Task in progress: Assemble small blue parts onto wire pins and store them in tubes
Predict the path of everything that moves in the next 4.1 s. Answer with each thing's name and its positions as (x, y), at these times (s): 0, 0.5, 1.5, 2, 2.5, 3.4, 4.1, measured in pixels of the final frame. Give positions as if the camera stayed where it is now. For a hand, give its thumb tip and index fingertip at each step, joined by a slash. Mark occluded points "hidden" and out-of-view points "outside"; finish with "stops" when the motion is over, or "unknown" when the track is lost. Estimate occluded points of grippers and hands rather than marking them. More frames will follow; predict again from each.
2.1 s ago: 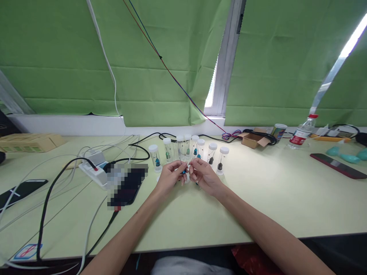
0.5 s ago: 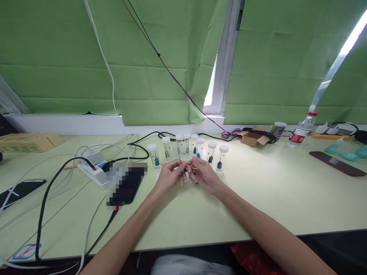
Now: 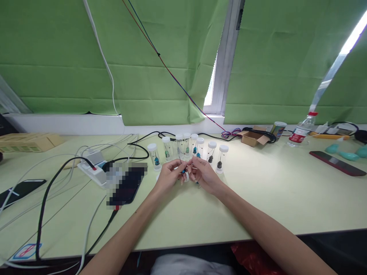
right hand: (194, 156)/(189, 166) (193, 156)/(189, 166) (193, 157)/(188, 167) (193, 156)/(188, 167) (195, 155)/(191, 166) (194, 156)/(193, 161) (192, 159)/(193, 160)

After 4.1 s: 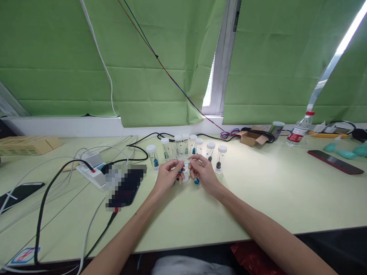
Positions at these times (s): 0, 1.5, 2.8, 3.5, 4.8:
right hand: (191, 160)/(192, 161) (191, 159)/(194, 167) (190, 161)/(196, 171) (188, 163)/(189, 169) (193, 160)/(193, 167)

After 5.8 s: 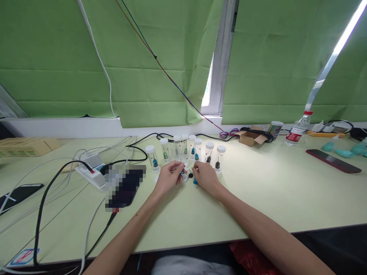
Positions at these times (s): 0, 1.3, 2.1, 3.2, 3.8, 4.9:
small black round part: (190, 176) (190, 176) (189, 169) (187, 165) stops
left hand: (186, 164)/(186, 169) (186, 167)/(180, 157) (185, 163)/(186, 168) (186, 163)/(185, 166) stops
right hand: (195, 168)/(195, 172) (191, 174)/(192, 176) (190, 169)/(188, 171) (188, 162)/(189, 164) (189, 162)/(189, 164) (190, 163)/(189, 161)

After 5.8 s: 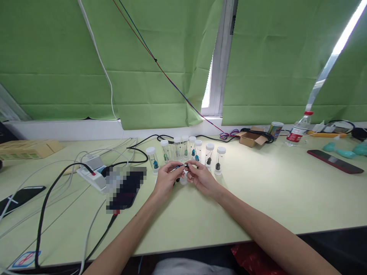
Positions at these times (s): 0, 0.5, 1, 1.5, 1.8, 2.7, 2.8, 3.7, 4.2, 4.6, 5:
right hand: (189, 165)/(188, 165) (187, 162)/(186, 166) (185, 166)/(187, 168) (185, 167)/(187, 167) (185, 168)/(186, 167) (186, 166)/(188, 172) stops

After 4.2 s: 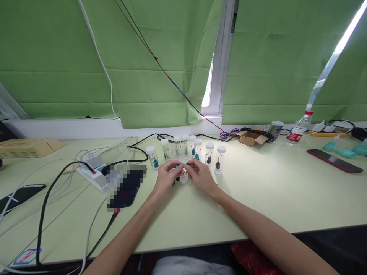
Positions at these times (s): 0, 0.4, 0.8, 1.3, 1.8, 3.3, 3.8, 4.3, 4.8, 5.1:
right hand: (186, 165)/(187, 169) (186, 165)/(187, 170) (186, 165)/(187, 170) (186, 164)/(188, 172) (185, 165)/(189, 174) (185, 165)/(189, 178) (185, 165)/(189, 179) (185, 165)/(189, 179) (185, 166)/(187, 181) (185, 165)/(187, 181)

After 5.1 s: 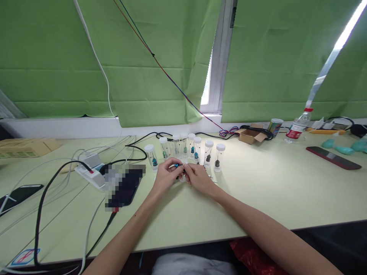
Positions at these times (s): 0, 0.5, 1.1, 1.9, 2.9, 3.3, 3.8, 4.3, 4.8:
right hand: (184, 164)/(186, 179) (184, 164)/(184, 179) (184, 164)/(184, 179) (184, 164)/(186, 179) (184, 163)/(184, 179) (184, 163)/(184, 178) (186, 160)/(186, 176) (188, 158)/(190, 174) (189, 157)/(192, 175)

